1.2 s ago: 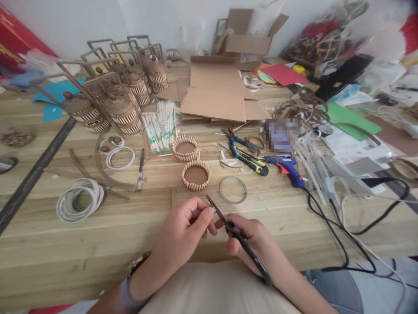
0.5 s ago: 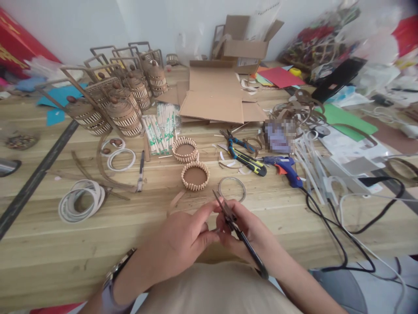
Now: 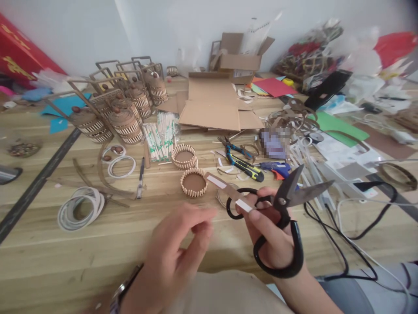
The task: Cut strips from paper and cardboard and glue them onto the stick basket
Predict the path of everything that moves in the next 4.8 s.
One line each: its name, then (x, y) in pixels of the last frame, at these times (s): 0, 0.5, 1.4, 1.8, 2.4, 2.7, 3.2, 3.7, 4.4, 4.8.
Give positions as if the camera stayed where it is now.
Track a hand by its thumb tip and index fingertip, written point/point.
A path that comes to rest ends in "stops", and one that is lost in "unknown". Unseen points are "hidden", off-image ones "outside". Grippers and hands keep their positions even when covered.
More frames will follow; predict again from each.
black scissors: (280, 209) (260, 219) (223, 224) (212, 223) (211, 222) (211, 224) (212, 232) stops
brown cardboard strip with white tape patches: (230, 192) (194, 189) (186, 188) (183, 184) (185, 186) (184, 186) (180, 196) (184, 193) (185, 192) (189, 195)
left hand: (203, 226)/(216, 214) (195, 202)/(195, 192) (189, 198)/(183, 183) (190, 198)/(184, 181) (192, 200)/(187, 183) (192, 200)/(181, 178) (183, 195)/(174, 176) (187, 196)/(176, 179) (188, 196)/(178, 182) (193, 199)/(183, 182)
right hand: (243, 209)/(250, 197) (238, 216)/(241, 201) (216, 238)/(210, 220) (209, 234)/(204, 229) (207, 232)/(204, 229) (207, 233)/(205, 231) (204, 243)/(201, 235) (208, 242)/(203, 236) (201, 240)/(204, 238) (208, 242)/(205, 236)

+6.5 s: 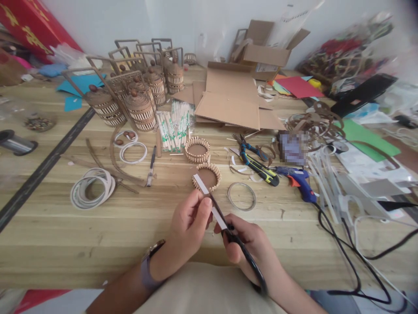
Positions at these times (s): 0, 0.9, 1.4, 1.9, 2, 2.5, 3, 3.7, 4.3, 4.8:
brown cardboard strip with white tape patches: (210, 201) (212, 207) (214, 208) (210, 209) (207, 203) (212, 205) (215, 208) (214, 207) (218, 209) (215, 210)
left hand: (212, 196)/(204, 218) (208, 193)/(202, 212) (215, 200)/(205, 217) (206, 193)/(201, 214) (209, 194)/(201, 214) (212, 198)/(203, 218) (219, 204)/(211, 223) (213, 198)/(202, 217) (216, 202)/(209, 221) (205, 191)/(202, 213)
right hand: (231, 252)/(217, 238) (231, 258)/(217, 240) (232, 252)/(224, 241) (235, 261)/(223, 244) (234, 261)/(222, 243) (232, 255)/(224, 242) (234, 253)/(222, 239) (233, 258)/(222, 243) (238, 255)/(219, 239) (236, 260)/(220, 242)

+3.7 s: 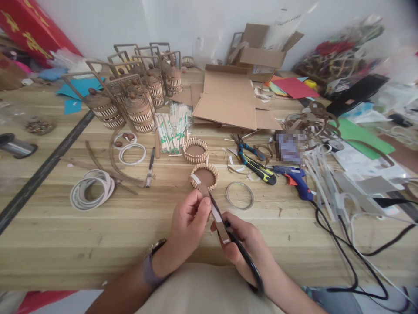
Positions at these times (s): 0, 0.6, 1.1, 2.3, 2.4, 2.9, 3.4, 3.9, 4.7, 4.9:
brown cardboard strip with white tape patches: (212, 205) (215, 207) (212, 208) (217, 210) (215, 209) (215, 211) (216, 211) (219, 221) (220, 224) (223, 225)
left hand: (211, 197)/(200, 216) (214, 201)/(206, 219) (202, 190)/(199, 211) (216, 199)/(206, 223) (210, 194)/(204, 219) (210, 196)/(202, 217) (213, 196)/(205, 218) (212, 199)/(206, 218) (213, 198)/(203, 215) (218, 202)/(210, 219)
right hand: (228, 253)/(219, 241) (234, 250)/(217, 237) (232, 255)/(218, 240) (232, 250)/(218, 239) (231, 250)/(218, 240) (232, 258)/(215, 239) (231, 247)/(219, 239) (220, 237)/(219, 239) (221, 244)/(223, 242) (224, 245)/(225, 243)

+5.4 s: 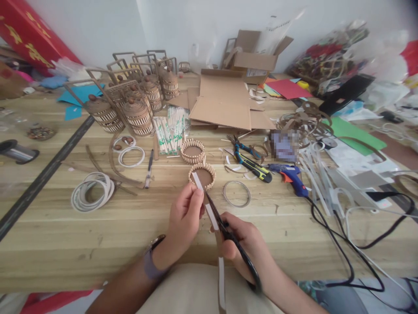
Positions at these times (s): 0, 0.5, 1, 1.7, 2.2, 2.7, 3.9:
black scissors: (231, 236) (231, 234) (231, 233) (230, 233) (232, 230) (272, 199) (280, 203)
brown cardboard strip with white tape patches: (217, 234) (220, 235) (223, 237) (223, 239) (226, 245) (215, 239) (220, 219)
left hand: (200, 188)/(197, 208) (207, 193)/(200, 213) (211, 198)/(204, 218) (209, 192)/(200, 212) (214, 201)/(206, 219) (206, 186)/(202, 198) (212, 185)/(211, 181)
right hand: (224, 249)/(220, 239) (229, 248)/(219, 239) (225, 242)/(217, 235) (227, 246)/(219, 237) (226, 239)/(220, 233) (269, 201)/(269, 190) (217, 183)/(217, 187)

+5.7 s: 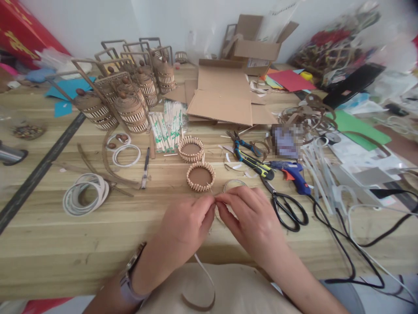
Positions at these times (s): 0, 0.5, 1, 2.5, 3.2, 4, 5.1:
brown cardboard strip with white tape patches: (199, 260) (199, 262) (198, 266) (199, 251) (199, 251) (225, 199) (217, 199)
left hand: (211, 203)/(213, 214) (213, 206)/(214, 218) (211, 209)/(212, 220) (221, 208)/(224, 208) (227, 204)/(223, 186) (226, 208)/(223, 214) (224, 213)/(226, 218)
right hand: (221, 199)/(216, 202) (223, 202)/(216, 206) (223, 205)/(216, 207) (276, 176)/(267, 175) (240, 189)/(238, 190) (248, 193)/(245, 198) (233, 206)/(226, 211)

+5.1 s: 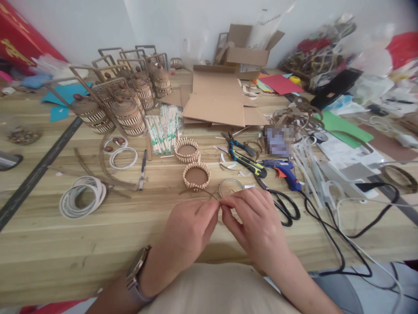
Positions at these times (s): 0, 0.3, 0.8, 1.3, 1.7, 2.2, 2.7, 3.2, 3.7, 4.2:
brown cardboard strip with white tape patches: (212, 195) (211, 195) (223, 191) (217, 190) (212, 188) (214, 185) (234, 193) (220, 186) (213, 191) (209, 197)
left hand: (218, 208)/(221, 213) (217, 208)/(221, 212) (210, 205)/(215, 212) (211, 203)/(214, 212) (212, 196)/(213, 199) (219, 200)/(221, 200) (216, 216)/(218, 222) (208, 206)/(214, 211) (210, 207)/(217, 212) (213, 211)/(218, 217)
right hand: (226, 201)/(220, 206) (227, 202)/(220, 205) (249, 179)/(247, 183) (264, 175)/(261, 174) (254, 172)/(249, 172) (216, 199)/(225, 211) (237, 193)/(240, 202) (225, 206)/(219, 207) stops

